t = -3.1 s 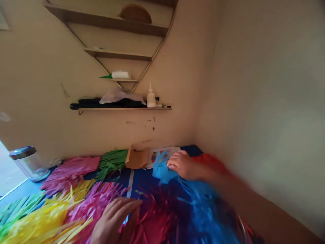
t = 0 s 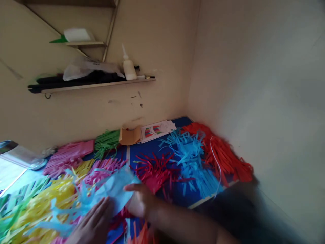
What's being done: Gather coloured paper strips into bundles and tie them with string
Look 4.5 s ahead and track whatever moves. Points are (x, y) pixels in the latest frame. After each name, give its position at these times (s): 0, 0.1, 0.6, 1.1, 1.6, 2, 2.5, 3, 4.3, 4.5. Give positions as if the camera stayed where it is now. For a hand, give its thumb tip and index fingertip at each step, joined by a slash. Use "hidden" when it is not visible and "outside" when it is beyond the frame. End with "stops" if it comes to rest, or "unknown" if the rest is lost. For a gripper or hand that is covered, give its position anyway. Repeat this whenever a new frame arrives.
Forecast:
light blue fringed paper sheet: (116, 190) (133, 184) (149, 185) (148, 191) (148, 190) (145, 191) (149, 190) (149, 190) (144, 186) (145, 186)
left hand: (108, 221)/(122, 203) (121, 212)/(133, 197) (145, 206)/(154, 195) (142, 194)/(142, 197) (142, 189)/(141, 192) (140, 187)/(137, 193) (143, 189)/(141, 196) (143, 189)/(141, 193) (139, 192)/(139, 196) (138, 188)/(137, 196)
right hand: (118, 188)/(110, 196) (143, 170)/(136, 171) (159, 203)/(152, 192) (152, 185)/(153, 185) (151, 185)/(156, 184) (150, 185)/(155, 185) (150, 184)/(154, 184) (149, 184)/(155, 184) (152, 182)/(151, 182) (152, 179)/(151, 180)

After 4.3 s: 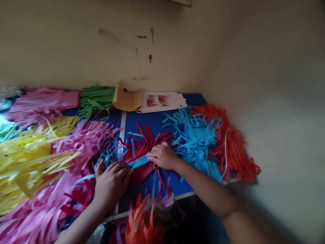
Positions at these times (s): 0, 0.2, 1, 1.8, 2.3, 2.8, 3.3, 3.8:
left hand: (132, 168)/(131, 171) (131, 163)/(128, 170) (131, 163)/(135, 165) (129, 173)/(133, 173) (133, 165)/(130, 169) (136, 165)/(137, 166) (130, 171)/(136, 168) (135, 165)/(133, 169)
right hand: (148, 159)/(147, 158) (148, 155)/(147, 155) (147, 158)/(149, 159) (151, 160)/(152, 160) (151, 156)/(152, 156) (142, 159)/(145, 159) (151, 159)/(152, 160) (152, 158)/(154, 158)

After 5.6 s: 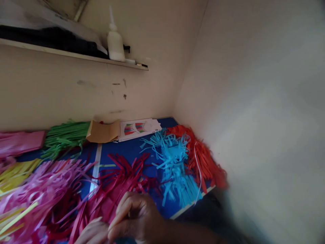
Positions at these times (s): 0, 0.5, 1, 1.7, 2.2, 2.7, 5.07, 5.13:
light blue fringed paper sheet: hidden hidden (115, 229) (130, 224) (127, 220) (130, 226) hidden hidden
white string: (197, 166) (197, 166) (197, 166) (197, 166) (197, 166) (197, 166) (171, 175) (176, 173)
right hand: outside/(109, 241) (160, 149)/(158, 147) (134, 186)/(134, 187) (134, 217)/(136, 211) (135, 219)/(136, 212) (138, 225)/(137, 222) (178, 178)/(177, 180) (179, 174)/(178, 176)

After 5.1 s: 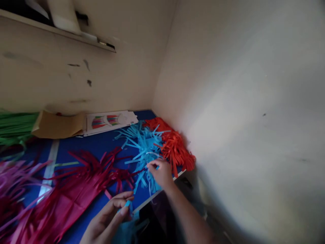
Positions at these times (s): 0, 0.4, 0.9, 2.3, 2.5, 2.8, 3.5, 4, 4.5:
light blue fringed paper sheet: hidden (126, 222) (110, 242) (107, 235) (118, 235) (131, 235) stops
dark red fringed paper sheet: (74, 197) (74, 197) (74, 197) (74, 197) (74, 197) (72, 195) (66, 211) (88, 202) (87, 203)
white string: (147, 165) (121, 182) (122, 203) hidden hidden hidden (160, 158) stops
right hand: (149, 165)/(148, 168) (124, 196)/(125, 198) (124, 189)/(126, 191) unknown

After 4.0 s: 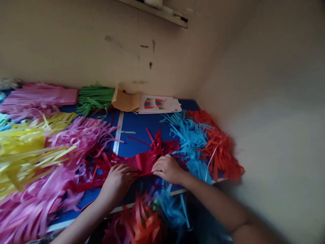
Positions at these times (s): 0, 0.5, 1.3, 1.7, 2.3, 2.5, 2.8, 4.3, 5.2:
left hand: (136, 177)/(140, 175) (137, 173)/(138, 174) (134, 168)/(136, 171) unknown
right hand: (152, 174)/(153, 174) (153, 169)/(151, 171) (148, 179)/(144, 174) (145, 170)/(148, 168) (150, 167)/(149, 168) (146, 172)/(149, 169) (147, 173)/(148, 171) (150, 164)/(147, 165) (146, 153)/(151, 154)

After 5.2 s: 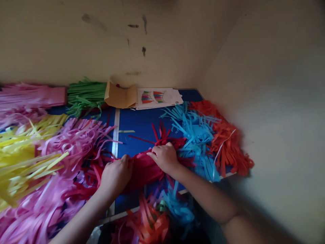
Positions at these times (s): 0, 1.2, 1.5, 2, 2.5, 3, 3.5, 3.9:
dark red fringed paper sheet: (144, 169) (150, 165) (140, 169) (141, 166) (142, 167) (140, 167) (141, 162) (139, 162)
left hand: (130, 160)/(128, 164) (132, 169)/(136, 167) (129, 169)/(135, 166) (128, 166)/(134, 165) (127, 165)/(131, 165) (128, 156)/(124, 164) (132, 157)/(132, 160) (130, 159)/(136, 160)
right hand: (147, 152)/(153, 153) (161, 153)/(157, 150) (149, 165)/(146, 162) (149, 158)/(149, 158) (149, 153)/(149, 154) (148, 149)/(151, 150) (146, 150)/(148, 153) (145, 155)/(147, 157)

